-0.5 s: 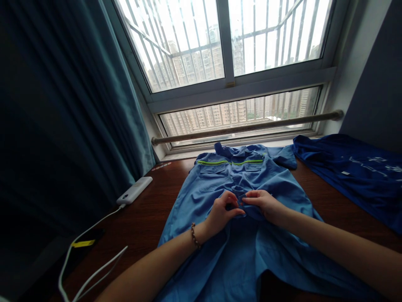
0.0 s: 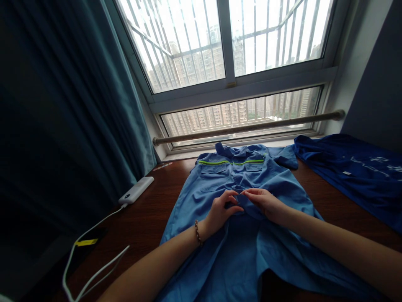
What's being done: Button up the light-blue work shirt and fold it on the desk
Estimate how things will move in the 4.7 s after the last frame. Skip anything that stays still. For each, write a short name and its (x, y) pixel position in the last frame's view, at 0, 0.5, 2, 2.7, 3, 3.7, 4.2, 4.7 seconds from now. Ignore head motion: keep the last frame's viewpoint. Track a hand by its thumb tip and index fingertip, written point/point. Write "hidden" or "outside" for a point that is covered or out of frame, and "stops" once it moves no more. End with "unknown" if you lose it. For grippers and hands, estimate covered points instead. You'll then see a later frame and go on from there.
left hand: (243, 211)/(238, 197) (242, 212)/(241, 210) (237, 200)/(235, 203) (237, 203)/(238, 204) (237, 205)/(238, 206) (237, 207)/(238, 206) (235, 206)/(239, 204) (239, 207)/(239, 201)
right hand: (245, 195)/(242, 195) (242, 210)/(238, 200) (243, 205)/(243, 202) (246, 204)/(243, 202) (246, 206)/(245, 209) (246, 211)/(248, 218) (246, 209)/(240, 205) (246, 210)/(239, 204)

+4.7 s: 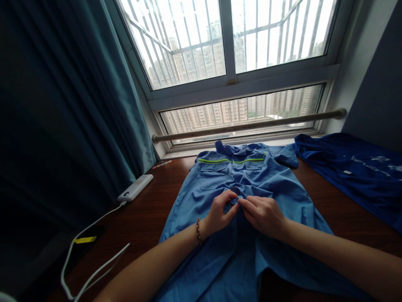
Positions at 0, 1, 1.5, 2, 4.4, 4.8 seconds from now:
light-blue work shirt: (239, 213) (234, 214) (236, 222) (230, 230) hidden (258, 259)
left hand: (238, 206)/(239, 200) (192, 300)/(202, 266) unknown
right hand: (245, 208)/(238, 202) (306, 247)/(295, 217) (351, 282)/(345, 269) outside/(317, 295) unknown

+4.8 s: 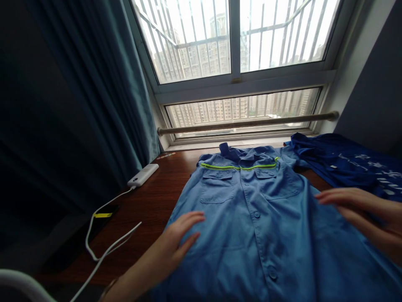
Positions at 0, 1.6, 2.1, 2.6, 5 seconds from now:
light-blue work shirt: (254, 220) (247, 209) stops
right hand: (311, 200)/(300, 192) (251, 166)/(253, 163) stops

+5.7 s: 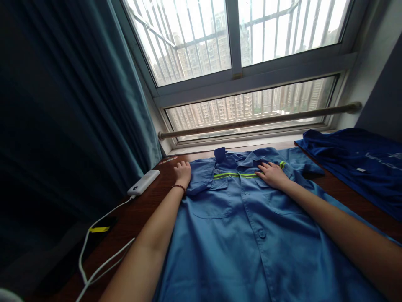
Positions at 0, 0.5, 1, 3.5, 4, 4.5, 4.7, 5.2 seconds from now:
light-blue work shirt: (254, 221) (253, 218) (252, 212) stops
left hand: (187, 166)/(188, 166) (259, 156)/(254, 157) (242, 146)/(237, 140) (238, 147)/(238, 147) (259, 138)/(252, 144) (245, 150)/(245, 150) (244, 149)/(243, 150) (246, 153)/(246, 149)
right hand: (256, 173)/(258, 167) (256, 172)/(258, 175) (258, 166)/(258, 168) (309, 152)/(308, 149) (261, 171)/(253, 167) (280, 169)/(279, 165) (274, 166)/(275, 168) (278, 158)/(278, 158)

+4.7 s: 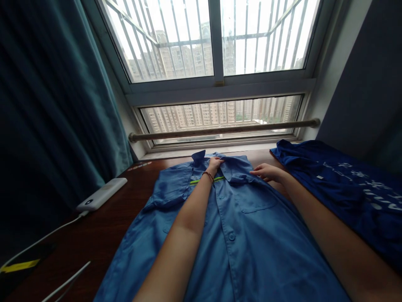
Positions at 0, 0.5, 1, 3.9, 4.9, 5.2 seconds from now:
light-blue work shirt: (226, 222) (227, 223) (226, 223) (236, 246) (235, 251) (233, 265)
left hand: (224, 157)/(223, 157) (226, 161)/(226, 156) (223, 163)/(225, 159) (138, 217)/(142, 208) outside/(143, 278) outside
right hand: (251, 175)/(252, 176) (255, 167)/(255, 167) (254, 169)/(253, 167) (318, 196)/(312, 187) (352, 291)/(333, 253) outside

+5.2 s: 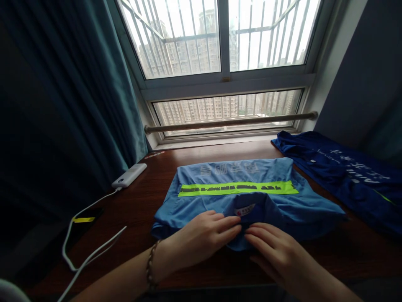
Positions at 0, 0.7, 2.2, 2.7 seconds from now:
left hand: (226, 235)/(242, 233) (229, 216)/(228, 213) (223, 189)/(217, 190) (225, 223)/(230, 216)
right hand: (258, 255)/(243, 243) (238, 235)/(235, 233) (235, 232)/(230, 221) (265, 219)/(269, 192)

